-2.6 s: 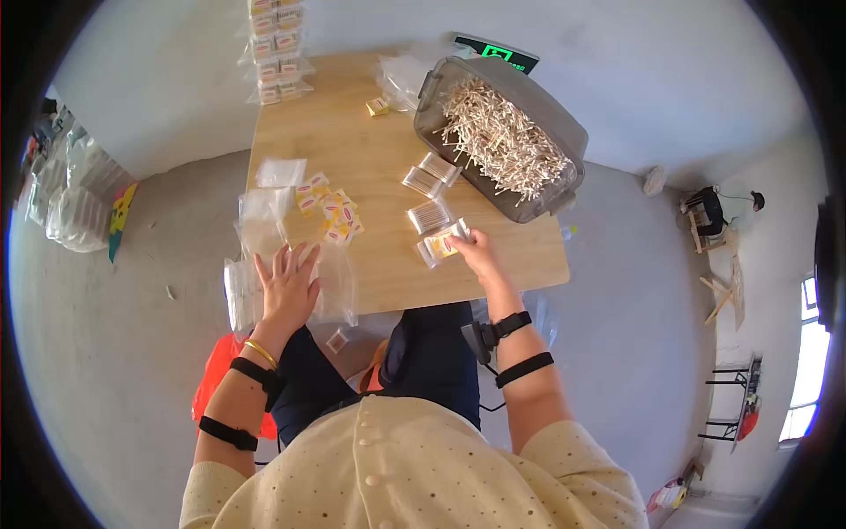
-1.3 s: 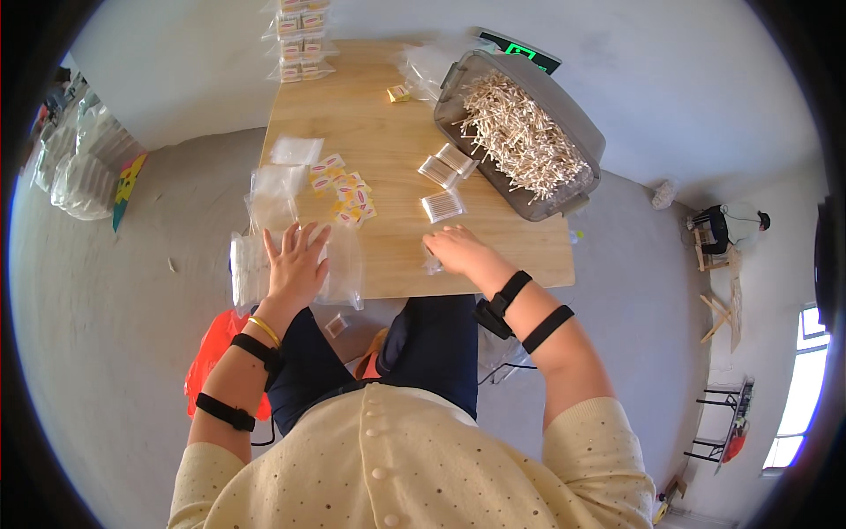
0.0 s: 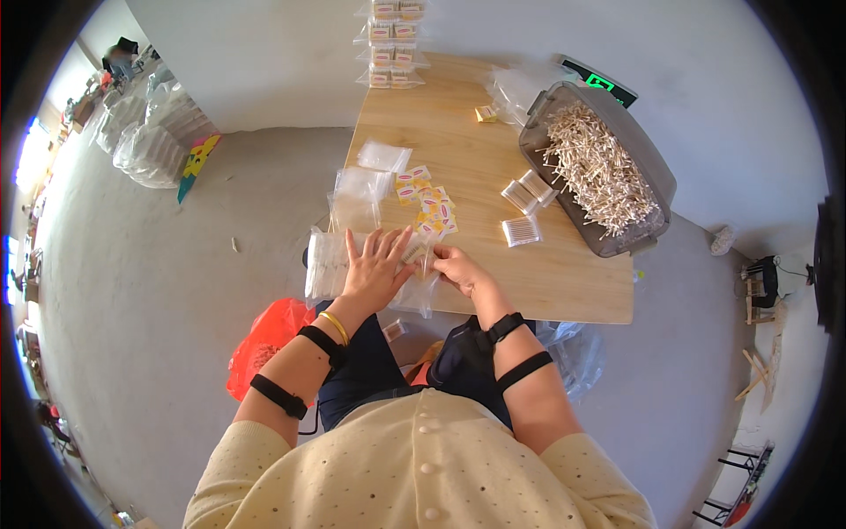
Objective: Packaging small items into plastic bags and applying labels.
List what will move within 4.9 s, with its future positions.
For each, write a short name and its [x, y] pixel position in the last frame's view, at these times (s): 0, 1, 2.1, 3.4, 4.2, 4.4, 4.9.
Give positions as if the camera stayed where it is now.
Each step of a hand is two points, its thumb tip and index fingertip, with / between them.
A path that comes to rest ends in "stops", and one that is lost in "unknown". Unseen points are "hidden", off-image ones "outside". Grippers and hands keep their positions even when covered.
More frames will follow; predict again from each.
small cotton swab packet: [521, 198] [521, 198] [521, 198] [521, 198] [525, 189] [516, 216] [537, 235]
left hand: [415, 267]/[408, 228] [414, 279]/[414, 237] [439, 268]/[449, 259] [413, 288]/[424, 253] unknown
right hand: [420, 261]/[419, 255] [401, 279]/[407, 245] [400, 290]/[406, 267] [406, 278]/[417, 251] [528, 204]/[529, 189] [528, 229]/[520, 213] [523, 250]/[525, 232]

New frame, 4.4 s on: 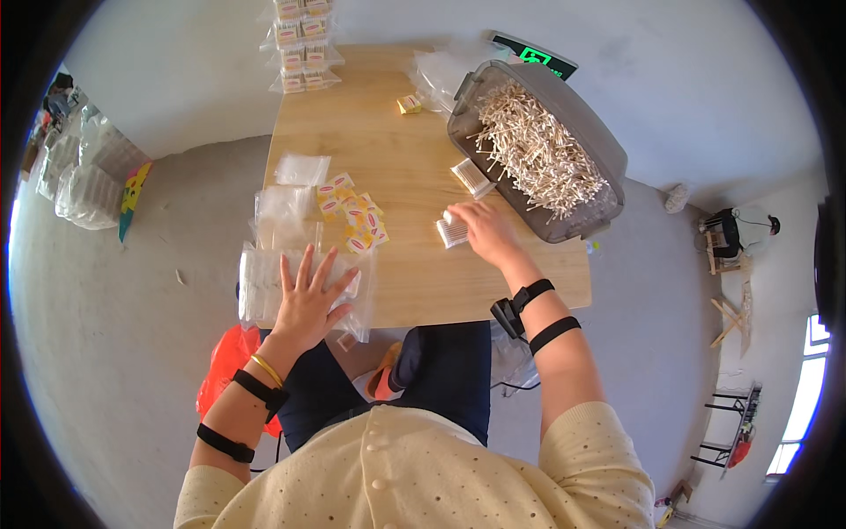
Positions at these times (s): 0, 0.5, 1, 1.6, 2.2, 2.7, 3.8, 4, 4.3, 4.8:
small cotton swab packet: [453, 217] [479, 236] [498, 274] [502, 279] [505, 290] [441, 288] [346, 297] [342, 295] [342, 295] hidden
small cotton swab packet: [452, 233] [464, 245] [486, 276] [492, 280] [494, 297] [428, 306] [341, 302] [336, 302] [336, 302] hidden
right hand: [471, 224]/[460, 209] [466, 249]/[467, 229] [482, 281]/[495, 258] [492, 281]/[510, 266] [494, 292]/[510, 269] [439, 289]/[443, 273] [357, 309]/[344, 280] [352, 308]/[339, 286] [355, 308]/[338, 292] [360, 290]/[351, 273]

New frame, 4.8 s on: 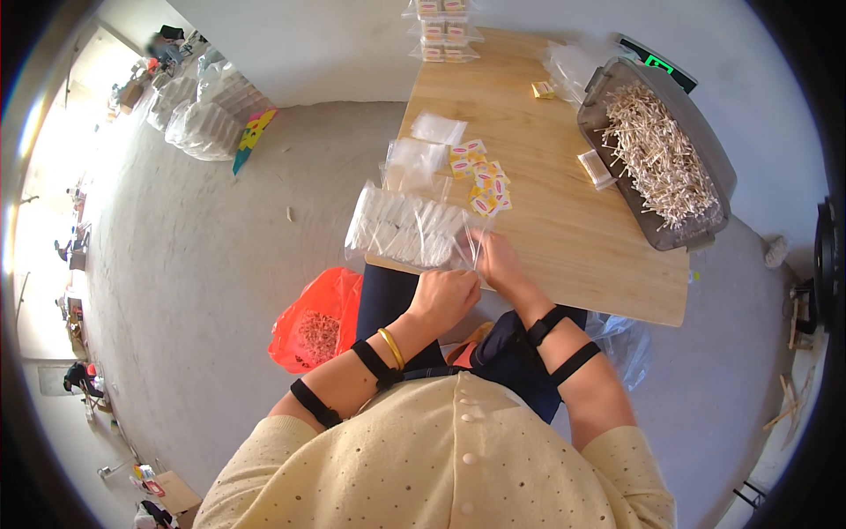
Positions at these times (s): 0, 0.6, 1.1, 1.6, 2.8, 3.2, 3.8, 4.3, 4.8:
left hand: [475, 286]/[466, 289] [450, 262]/[452, 214] [456, 267]/[459, 216] [462, 265]/[468, 229] [326, 267]/[318, 248] [351, 250]/[350, 240] [356, 312]/[354, 302] [341, 352]/[345, 340] [336, 373]/[337, 359]
right hand: [470, 250]/[464, 233] [457, 272]/[460, 262] [460, 260]/[466, 234] [521, 218]/[522, 213] [555, 293]/[553, 292] [470, 336]/[476, 329] unknown

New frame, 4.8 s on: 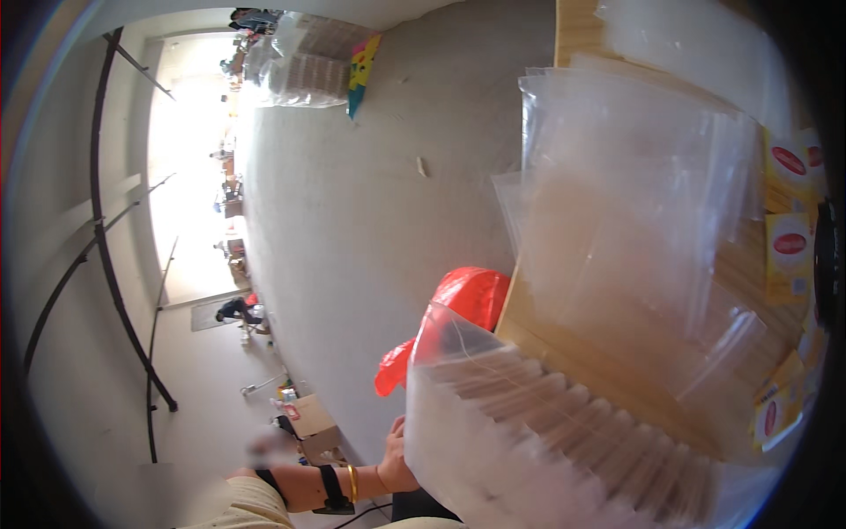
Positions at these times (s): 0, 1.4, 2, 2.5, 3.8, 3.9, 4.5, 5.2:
small cotton swab packet: hidden [632, 414] outside outside hidden hidden hidden hidden
left hand: [435, 461]/[442, 445] [458, 434]/[464, 433] [497, 386]/[500, 357] [386, 508]/[361, 487] unknown
right hand: [456, 283]/[463, 266] [620, 439]/[641, 405] outside unknown

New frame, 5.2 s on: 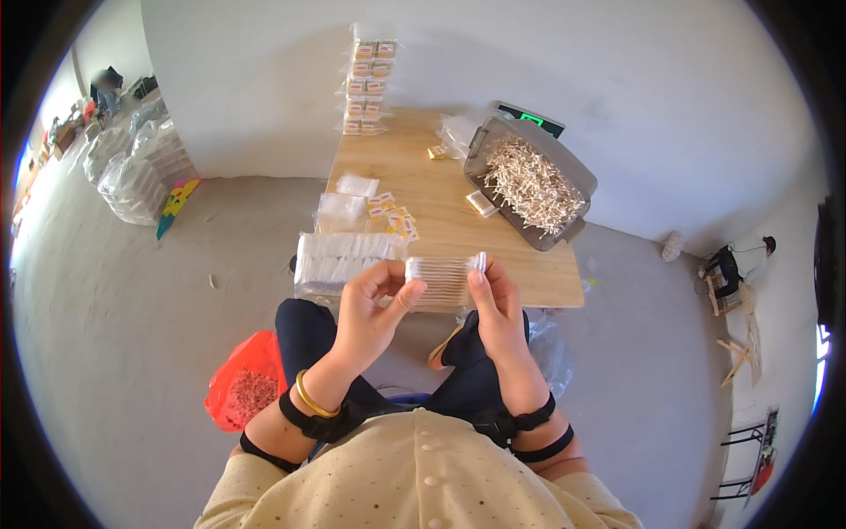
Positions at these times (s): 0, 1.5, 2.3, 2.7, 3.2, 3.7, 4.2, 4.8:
small cotton swab packet: [481, 204] [481, 204] [477, 225] [470, 284] [457, 289] [465, 292] [429, 289] [380, 269]
small cotton swab packet: [444, 280] [453, 278] [401, 244] [416, 268] [426, 284] [441, 282] [408, 285] [373, 269]
left hand: [418, 282]/[418, 281] [450, 296]/[448, 256] [410, 237]/[424, 242] [425, 262]/[432, 263] [434, 276]/[439, 284] [416, 284]/[400, 272] [394, 280]/[384, 280] [399, 280]/[393, 281]
right hand: [468, 274]/[457, 270] [464, 253]/[462, 269] [478, 236]/[484, 221] [473, 283]/[472, 278] [457, 282]/[452, 278] [451, 288]/[443, 280] [416, 283]/[412, 281] [384, 286]/[385, 276]

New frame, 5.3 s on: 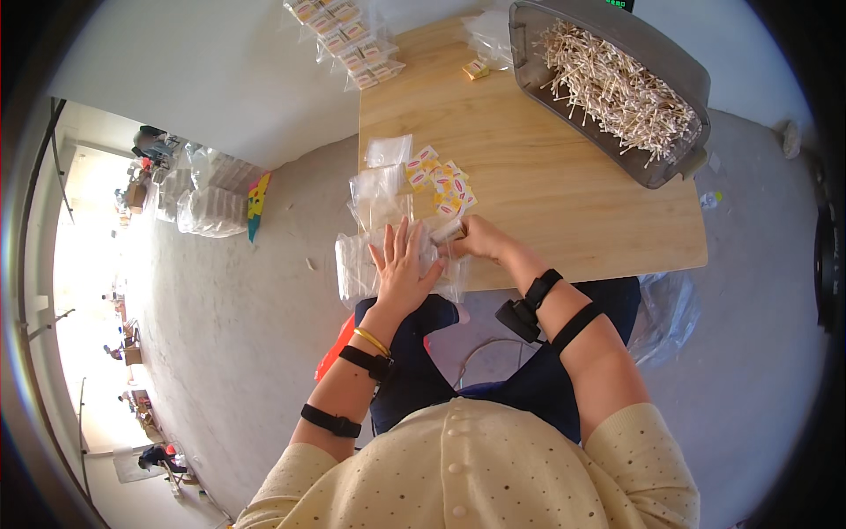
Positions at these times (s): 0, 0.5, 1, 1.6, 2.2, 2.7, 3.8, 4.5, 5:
large clear bag of cotton swab packets: [395, 264] [400, 263] [403, 262] [400, 262] [410, 255] [390, 267] [524, 248] [529, 259] [526, 260]
right hand: [444, 251]/[441, 240] [450, 254]/[448, 241] [453, 244]/[445, 234] [459, 243]/[458, 235] [457, 211]/[471, 222] [444, 222]/[448, 231] [595, 235]/[612, 231] [549, 257]/[550, 252] [525, 255]/[520, 240]

